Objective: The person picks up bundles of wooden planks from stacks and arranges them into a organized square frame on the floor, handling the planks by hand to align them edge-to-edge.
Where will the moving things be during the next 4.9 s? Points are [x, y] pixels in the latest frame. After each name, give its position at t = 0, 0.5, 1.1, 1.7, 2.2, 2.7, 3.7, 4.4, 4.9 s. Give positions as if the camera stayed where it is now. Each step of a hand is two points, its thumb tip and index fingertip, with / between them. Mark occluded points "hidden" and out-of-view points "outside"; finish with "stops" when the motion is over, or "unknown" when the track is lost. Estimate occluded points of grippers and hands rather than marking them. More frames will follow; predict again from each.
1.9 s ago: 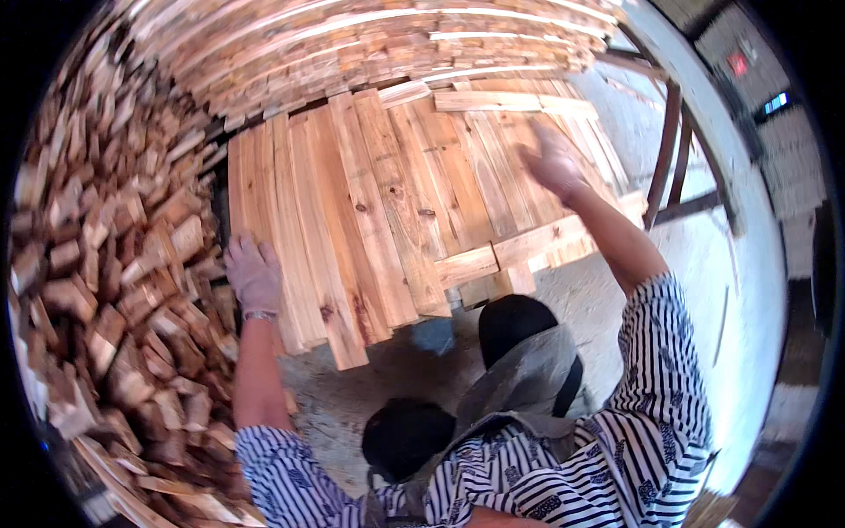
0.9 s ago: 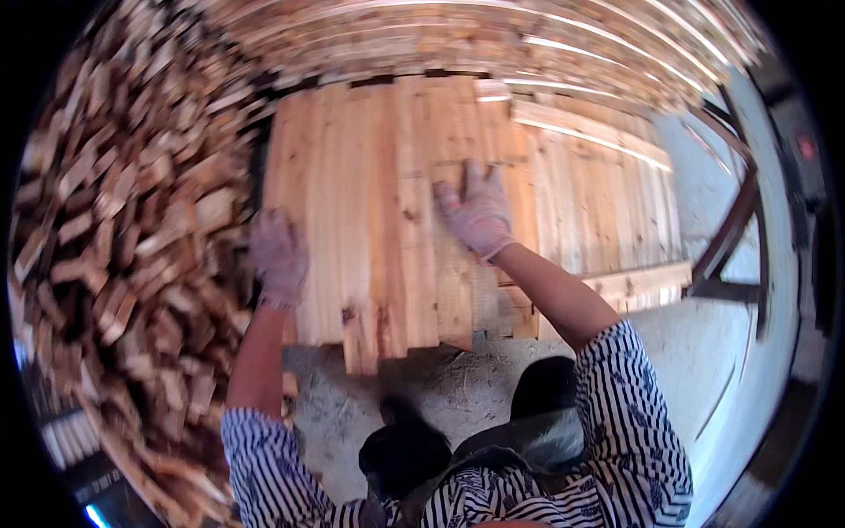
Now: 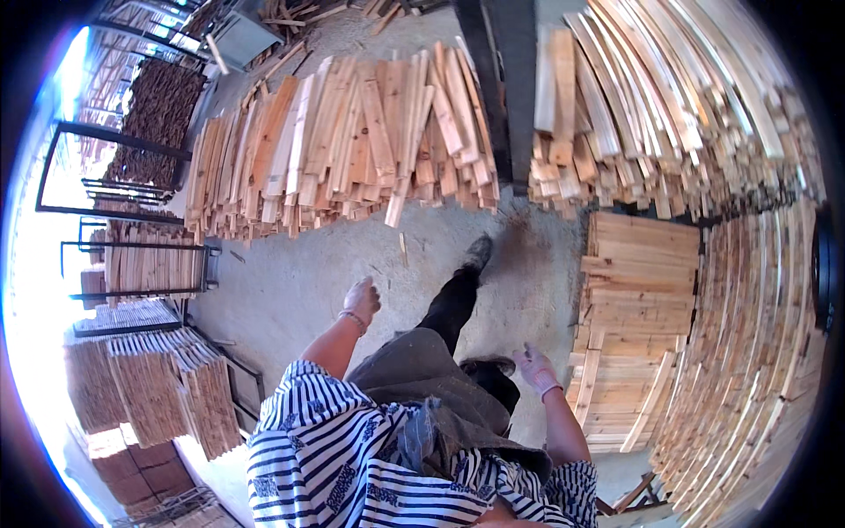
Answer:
bundle of wooden planks: [385, 132] [385, 132] [379, 131] [387, 122] [378, 150] [380, 153] [520, 357] [623, 323] [625, 275]
left hand: [373, 280]/[375, 287] [322, 212]/[351, 216] [327, 188]/[355, 189] [355, 131]/[374, 138] [338, 176]/[359, 184] [345, 185]/[367, 201] [494, 361]/[502, 342] [664, 289]/[652, 298] [644, 271]/[627, 270]
right hand: [515, 352]/[526, 343] [435, 195]/[445, 203] [404, 122]/[429, 141] [396, 103]/[422, 118] [407, 159]/[419, 179] [402, 167]/[427, 178] [545, 376]/[542, 345] [668, 330]/[645, 316] [643, 307]/[620, 294]

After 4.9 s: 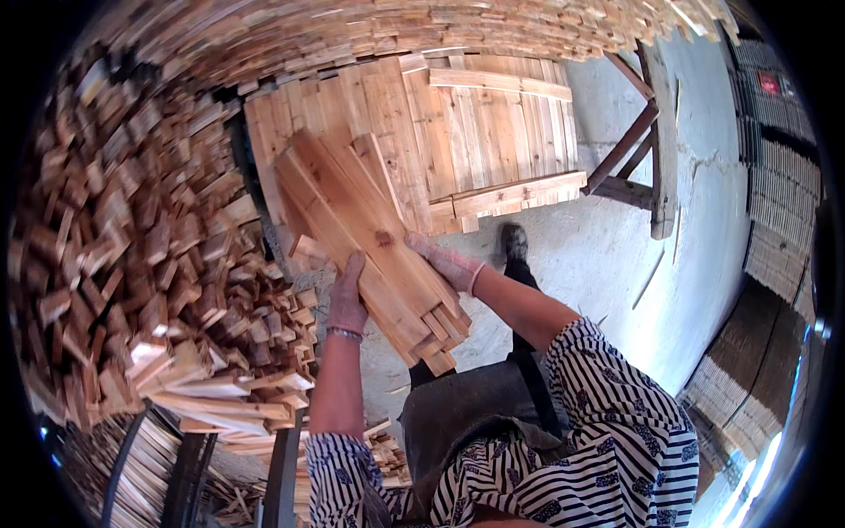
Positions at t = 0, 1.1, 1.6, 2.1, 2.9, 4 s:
bundle of wooden planks: [370, 244] [523, 148] [524, 138] [505, 142] [476, 136] [473, 141]
left hand: [360, 254]/[362, 247] [513, 186]/[494, 175] [498, 162]/[451, 146] [413, 176]/[370, 150] [396, 192]/[349, 160] [385, 194]/[348, 159]
right hand: [409, 237]/[395, 247] [550, 170]/[576, 164] [556, 174]/[579, 157] [473, 158]/[498, 142] [428, 165]/[438, 149] [449, 176]/[467, 156]

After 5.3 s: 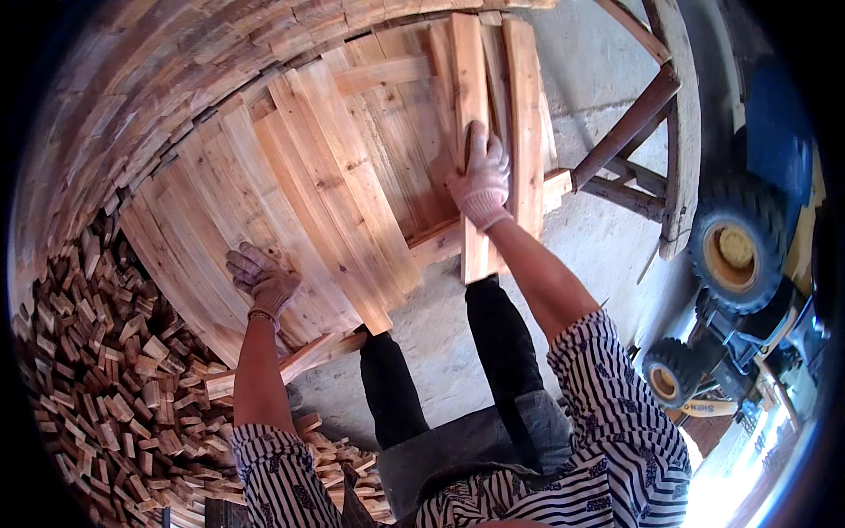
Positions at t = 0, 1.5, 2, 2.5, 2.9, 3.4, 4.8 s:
bundle of wooden planks: [422, 165] [435, 164] [401, 164] [405, 170] [395, 174] [392, 174] [386, 181]
left hand: [292, 269]/[238, 246] [287, 279]/[237, 256] [278, 273]/[233, 250] [282, 269]/[229, 242] [283, 271]/[230, 246] [284, 270]/[233, 245] [339, 326]/[319, 318]
right hand: [456, 172]/[476, 126] [474, 150]/[529, 114] [405, 196]/[457, 147] [433, 182]/[469, 136] [436, 173]/[454, 140] [412, 185]/[436, 148] [432, 266]/[425, 237]

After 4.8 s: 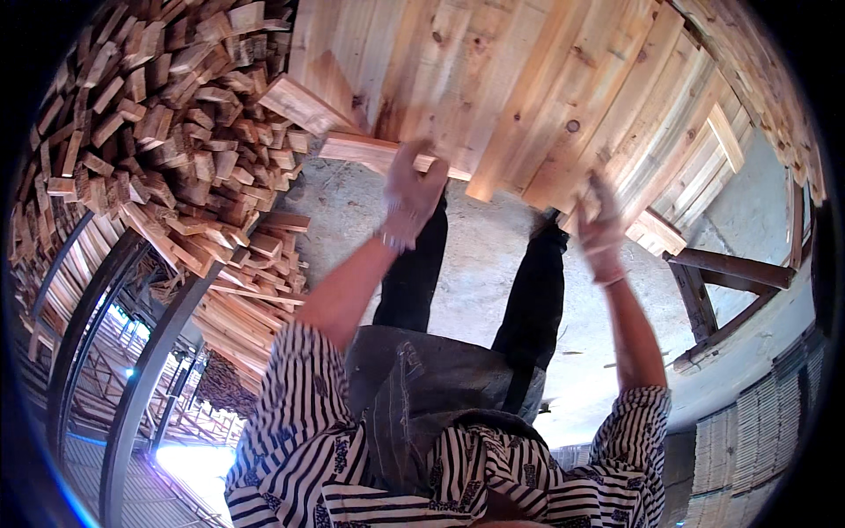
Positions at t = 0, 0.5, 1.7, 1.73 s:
short reddish wooden plank: [389, 156] [395, 170] [667, 175] [670, 181]
short pale wooden plank: [306, 108] [301, 135] [716, 79] [716, 79]
left hand: [445, 163]/[428, 141] [370, 160]/[364, 148] [527, 150]/[475, 98] [529, 151]/[480, 94]
right hand: [577, 195]/[596, 171] [447, 267]/[459, 242] [627, 174]/[655, 177] [630, 176]/[656, 181]

